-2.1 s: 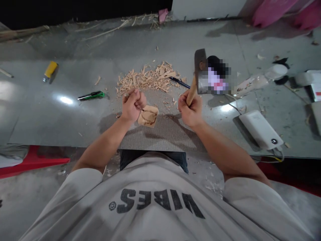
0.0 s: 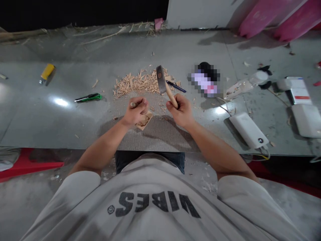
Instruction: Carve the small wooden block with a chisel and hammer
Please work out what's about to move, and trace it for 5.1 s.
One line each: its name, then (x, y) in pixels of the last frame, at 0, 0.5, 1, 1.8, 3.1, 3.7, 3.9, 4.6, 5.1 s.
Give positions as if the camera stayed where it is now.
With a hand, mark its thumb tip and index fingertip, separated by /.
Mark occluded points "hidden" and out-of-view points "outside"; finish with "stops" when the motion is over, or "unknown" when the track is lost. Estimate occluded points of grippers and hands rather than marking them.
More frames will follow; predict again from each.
wooden-handled hammer: (167, 88) (167, 87) (166, 87) (167, 86) (162, 90) (165, 87) (181, 82) (195, 91) (179, 88)
slim metal chisel: (137, 106) (132, 103) (132, 104) (132, 99) (133, 101) (137, 99) (134, 100) (135, 101) (143, 106)
small carved wooden block: (144, 120) (142, 118) (143, 117) (141, 117) (145, 116) (149, 114) (149, 114) (146, 113) (150, 115)
left hand: (149, 99)/(140, 109) (140, 89)/(135, 104) (140, 89)/(133, 103) (144, 92)/(134, 100) (145, 90)/(135, 101) (148, 88)/(136, 99) (143, 87)/(134, 99) (146, 90)/(135, 102) (153, 94)/(142, 106)
right hand: (164, 101)/(174, 106) (164, 102)/(174, 106) (164, 103)/(174, 107) (163, 102)/(174, 107) (160, 106)/(170, 109) (162, 105)/(170, 110) (170, 103)/(174, 108) (179, 100)/(174, 106) (171, 101)/(169, 110)

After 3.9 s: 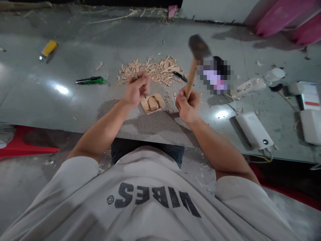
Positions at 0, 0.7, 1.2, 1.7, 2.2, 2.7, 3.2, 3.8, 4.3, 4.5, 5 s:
wooden-handled hammer: (194, 68) (207, 79) (190, 75) (189, 75) (187, 75) (185, 76) (185, 75) (183, 75) (182, 76) stops
slim metal chisel: (139, 86) (140, 87) (149, 93) (152, 95) (151, 93) (148, 91) (151, 94) (153, 97) (150, 99) stops
left hand: (150, 72)/(140, 85) (154, 76)/(140, 88) (161, 80)/(147, 94) (168, 90)/(155, 100) (167, 84)/(154, 94) (162, 77)/(149, 92) (167, 88)/(152, 98) (167, 93)/(154, 104) (165, 99)/(153, 104) stops
right hand: (180, 90)/(180, 99) (190, 87)/(181, 96) (181, 88)/(175, 101) (180, 91)/(173, 102) (180, 92)/(173, 102) (177, 91)/(172, 101) (177, 91)/(173, 102) (177, 93)/(171, 103) stops

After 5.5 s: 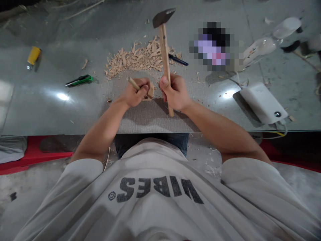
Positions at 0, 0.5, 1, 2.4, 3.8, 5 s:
wooden-handled hammer: (165, 55) (162, 58) (158, 58) (186, 75) (219, 80) (217, 79)
slim metal chisel: (138, 88) (138, 87) (143, 87) (145, 82) (123, 109) (128, 80)
small carved wooden block: (148, 92) (148, 91) (148, 92) (150, 90) (136, 103) (136, 105)
left hand: (151, 85)/(146, 93) (153, 86)/(143, 91) (153, 88)/(146, 90) (156, 82)/(148, 88) (132, 101)/(136, 106) (112, 49)/(129, 78)
right hand: (162, 77)/(161, 89) (161, 81)/(162, 91) (159, 80)/(161, 90) (184, 94)/(177, 91) (207, 93)/(196, 91) (206, 90)/(197, 89)

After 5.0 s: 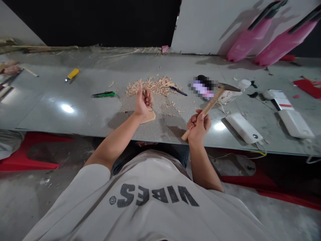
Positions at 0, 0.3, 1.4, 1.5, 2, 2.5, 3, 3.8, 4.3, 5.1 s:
wooden-handled hammer: (209, 106) (209, 106) (180, 79) (197, 57) (173, 95) (183, 72) (191, 99) (179, 104) (182, 88) (188, 80)
slim metal chisel: (144, 98) (148, 101) (156, 99) (156, 99) (157, 99) (154, 97) (153, 98) (156, 101) stops
left hand: (140, 78)/(145, 97) (152, 85)/(146, 99) (161, 106)/(154, 105) (162, 106)/(155, 105) (163, 106)/(155, 104) (163, 101)/(156, 102) (141, 79)/(150, 89) (161, 100)/(160, 99) (162, 101)/(161, 100) (162, 103)/(161, 102)
right hand: (202, 112)/(195, 112) (202, 112)/(196, 112) (183, 102)/(186, 104) (193, 94)/(192, 91) (180, 109)/(181, 103) (185, 98)/(184, 94) (184, 117)/(181, 109) (176, 126)/(180, 110) (189, 117)/(190, 96) (193, 114)/(197, 91)

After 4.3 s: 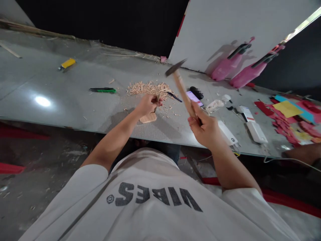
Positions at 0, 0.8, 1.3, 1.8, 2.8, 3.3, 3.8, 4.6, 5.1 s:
wooden-handled hammer: (184, 94) (190, 87) (194, 85) (179, 105) (189, 90) (187, 100) (170, 107) (163, 107) (167, 117)
slim metal chisel: (156, 102) (157, 103) (159, 103) (160, 102) (158, 103) (152, 101) (143, 100) (135, 97) (136, 97)
small carved wooden block: (148, 118) (148, 118) (148, 118) (148, 118) (148, 118) (152, 115) (148, 112) (143, 110) (146, 110)
left hand: (161, 103)/(160, 103) (161, 105)/(161, 105) (162, 105)/(161, 108) (162, 106)/(162, 107) (162, 106)/(162, 106) (158, 92)/(154, 99) (133, 77)/(137, 93) (130, 81)/(131, 92) (130, 86)/(134, 93)
right hand: (188, 119)/(188, 102) (192, 116)/(196, 97) (197, 112)/(199, 96) (188, 120)/(186, 106) (192, 114)/(192, 99) (178, 121)/(182, 111) (168, 124)/(168, 115) (167, 122)/(166, 115) (145, 122)/(154, 99)

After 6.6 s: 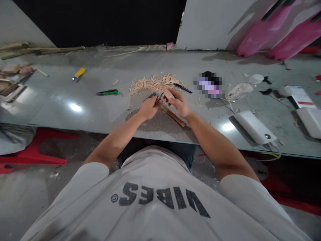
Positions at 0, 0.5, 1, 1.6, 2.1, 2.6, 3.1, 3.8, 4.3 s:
wooden-handled hammer: (170, 112) (170, 112) (170, 112) (170, 112) (170, 112) (170, 112) (170, 112) (167, 105) (167, 101)
slim metal chisel: (157, 100) (151, 94) (152, 92) (150, 88) (146, 88) (152, 92) (148, 94) (152, 96) (149, 94)
small carved wooden block: (169, 96) (169, 100) (169, 102) (162, 101) (159, 106) (155, 115) stops
left hand: (167, 97)/(159, 105) (157, 86)/(154, 101) (168, 94)/(161, 93) (161, 94)/(155, 95) (150, 80)/(152, 95) (156, 91)/(155, 94) (154, 81)/(151, 90) (160, 95)/(155, 104) (160, 90)/(153, 101)
right hand: (165, 100)/(161, 96) (174, 96)/(160, 96) (175, 97)/(161, 98) (161, 100)/(163, 96) (158, 108)/(160, 101) (154, 110)/(161, 107) (160, 120)/(154, 108) (167, 108)/(168, 104) (166, 105)/(168, 106)

